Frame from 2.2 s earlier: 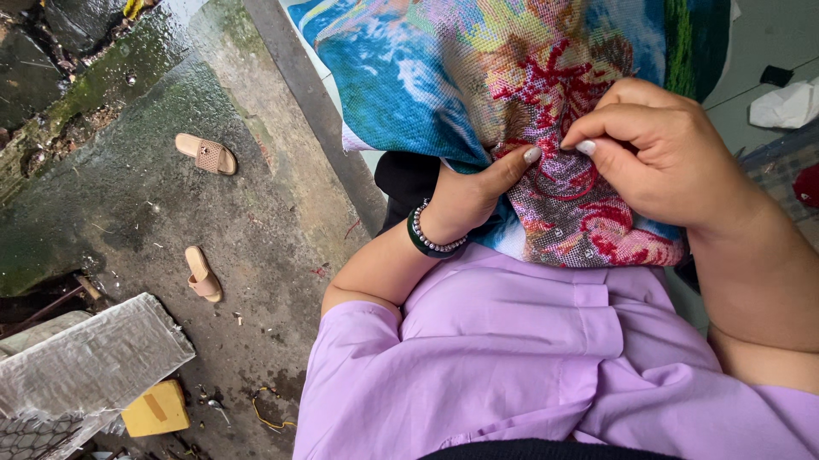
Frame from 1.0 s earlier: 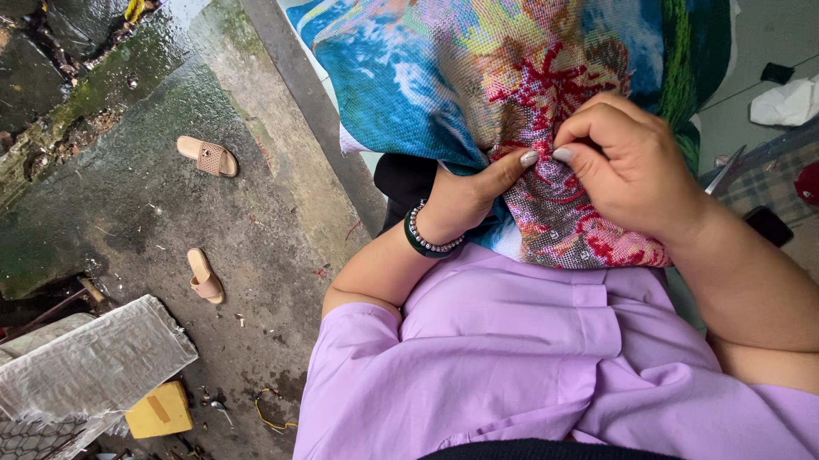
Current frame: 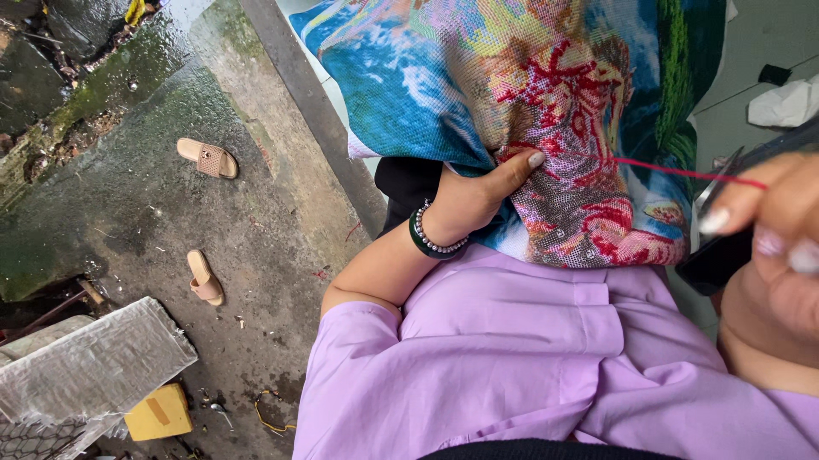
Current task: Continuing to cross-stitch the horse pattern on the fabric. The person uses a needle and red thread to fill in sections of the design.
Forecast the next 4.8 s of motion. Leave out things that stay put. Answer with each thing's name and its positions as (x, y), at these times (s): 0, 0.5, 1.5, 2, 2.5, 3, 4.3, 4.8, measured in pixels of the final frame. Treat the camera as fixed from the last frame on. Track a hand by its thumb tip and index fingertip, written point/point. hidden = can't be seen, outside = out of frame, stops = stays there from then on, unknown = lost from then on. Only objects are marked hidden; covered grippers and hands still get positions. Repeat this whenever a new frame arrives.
needle with red thread: (723, 180) (575, 159) (563, 149) (557, 151) (554, 153) (555, 153) (608, 189) (741, 58)
left hand: (537, 158)/(528, 151) (538, 159)/(530, 150) (535, 160)/(525, 137) (536, 158)/(521, 124) (535, 160)/(520, 116) (533, 160)/(529, 143) (535, 163)/(523, 130) (538, 159)/(525, 121)
right hand: outside/(799, 265) (599, 164)/(580, 156) (594, 144)/(569, 138) (572, 138)/(557, 139) (566, 140)/(557, 142) (567, 140)/(558, 142) (719, 130)/(704, 141) (817, 117)/(761, 106)

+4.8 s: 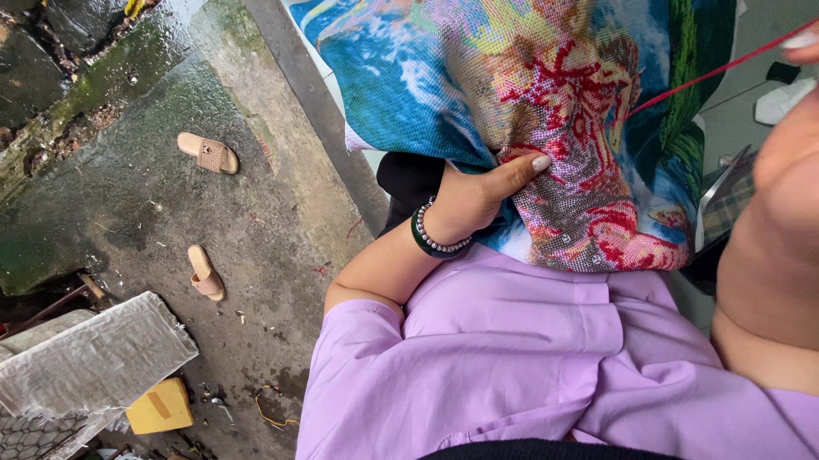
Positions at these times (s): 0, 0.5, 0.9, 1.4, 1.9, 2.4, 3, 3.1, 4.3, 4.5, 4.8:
needle with red thread: (755, 54) (568, 151) (568, 150) (572, 147) (566, 148) (564, 148) (563, 149) (560, 150) (575, 236) (578, 255) (628, 295)
left hand: (544, 156)/(532, 117) (541, 157)/(527, 123) (539, 158)/(527, 128) (542, 153)/(536, 140) (541, 152)/(532, 132) (540, 155)/(532, 139) (539, 155)/(533, 134) (538, 155)/(531, 131) (529, 170)/(526, 161) (540, 161)/(532, 138) (544, 157)/(538, 149)
right hand: outside/(773, 104) (598, 156)/(576, 147) (599, 159)/(578, 150) (602, 140)/(575, 137) (581, 134)/(567, 137) (586, 136)/(567, 137) (580, 136)/(564, 138) (576, 136)/(563, 139) (517, 233)/(513, 241) (596, 345)/(578, 335) (668, 407)/(682, 405)

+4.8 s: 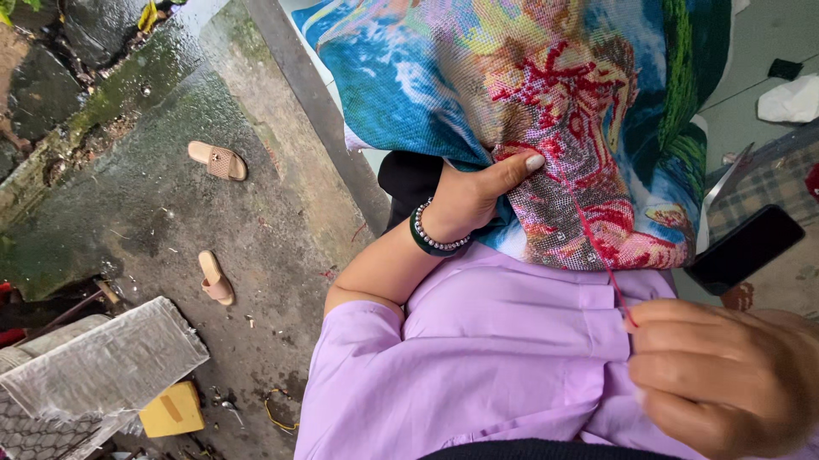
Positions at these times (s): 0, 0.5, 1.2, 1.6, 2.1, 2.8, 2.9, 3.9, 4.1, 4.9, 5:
needle with red thread: (618, 294) (575, 166) (560, 158) (560, 156) (561, 149) (560, 147) (561, 147) (555, 150) (553, 151) (534, 160) (530, 172)
left hand: (535, 160)/(530, 153) (529, 162)/(523, 148) (530, 161)/(522, 133) (531, 161)/(523, 139) (537, 160)/(522, 114) (538, 160)/(527, 121) (538, 161)/(526, 123) (534, 163)/(521, 120) (533, 166)/(524, 124) (539, 173)/(528, 142) (539, 172)/(529, 148)
right hand: (658, 405)/(672, 403) (602, 169)/(585, 164) (595, 170)/(568, 160) (592, 173)/(567, 160) (598, 139)/(569, 139) (588, 130)/(563, 139) (590, 128)/(564, 139) (568, 135)/(554, 142) (566, 157)/(557, 139) (547, 182)/(536, 172) (545, 217)/(548, 216)

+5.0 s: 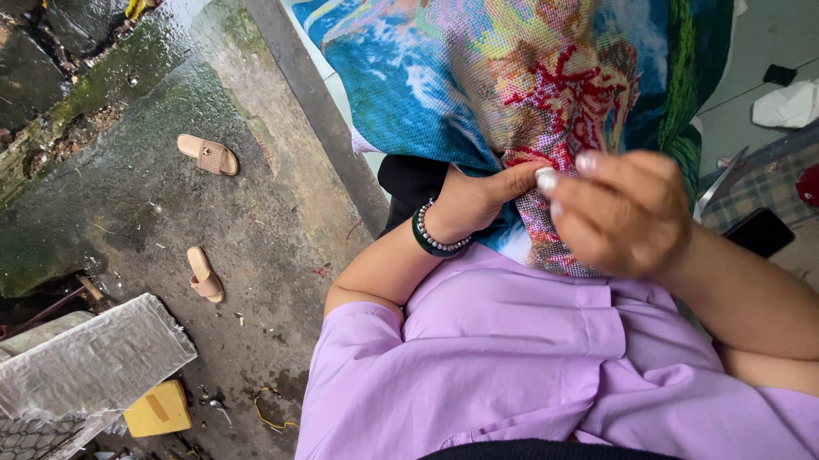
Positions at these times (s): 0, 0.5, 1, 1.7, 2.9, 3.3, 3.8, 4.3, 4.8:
needle with red thread: (543, 172) (591, 289) (602, 233) (569, 162) (569, 161) (566, 160) (563, 160) (548, 157) (560, 157)
left hand: (547, 172)/(538, 148) (547, 165)/(534, 127) (543, 164)/(531, 131) (542, 165)/(527, 122) (542, 161)/(525, 117) (539, 162)/(531, 130) (539, 162)/(529, 127) (542, 166)/(533, 129) (537, 173)/(530, 162)
right hand: (557, 218)/(560, 217) (608, 388)/(604, 378) (636, 268)/(615, 246) (604, 174)/(578, 161) (592, 153)/(567, 150) (588, 152)/(565, 148) (582, 150)/(566, 149) (575, 172)/(561, 150) (573, 157)/(570, 144)

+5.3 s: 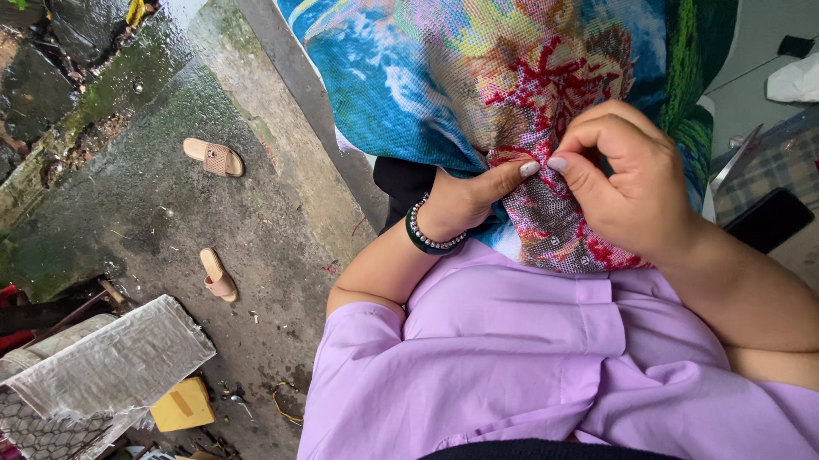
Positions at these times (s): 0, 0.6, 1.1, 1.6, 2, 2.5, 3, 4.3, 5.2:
needle with red thread: (549, 160) (572, 155) (577, 150) (581, 149) (577, 150) (578, 152) (579, 153) (530, 166) (599, 169)
left hand: (533, 163)/(525, 134) (534, 163)/(526, 135) (540, 162)/(540, 141) (535, 161)/(528, 126) (539, 163)/(543, 151) (544, 168)/(559, 170) (545, 168)/(557, 167) (537, 160)/(526, 110) (541, 155)/(531, 127)
right hand: (556, 151)/(564, 157) (583, 148)/(598, 149) (589, 143)/(601, 139) (595, 141)/(604, 133) (589, 144)/(600, 136) (592, 147)/(600, 139) (594, 147)/(600, 140) (549, 157)/(541, 165) (632, 158)/(599, 156)

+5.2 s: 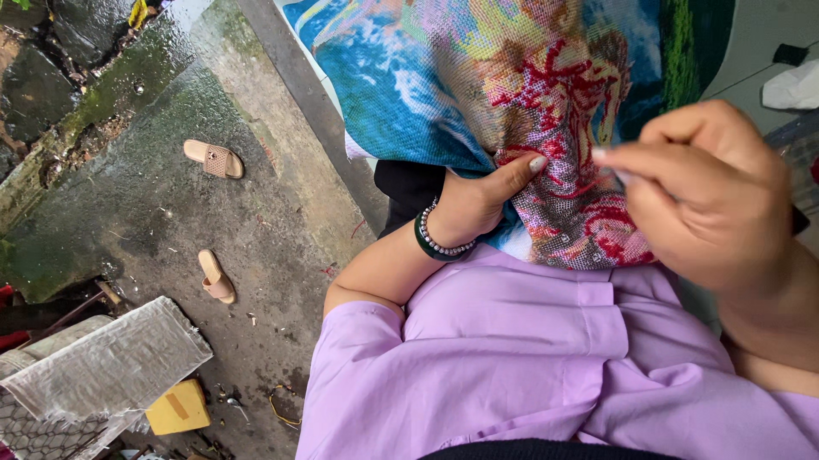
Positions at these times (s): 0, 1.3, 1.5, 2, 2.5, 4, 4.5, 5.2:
needle with red thread: (596, 172) (560, 157) (560, 155) (562, 154) (551, 155) (650, 264) (560, 151) (552, 151)
right hand: (628, 162)/(596, 159) (592, 175)/(563, 156) (589, 178)/(563, 159) (593, 152)/(569, 145) (584, 141)/(553, 146) (742, 338)/(728, 340) (590, 161)/(567, 150) (585, 168)/(556, 152)

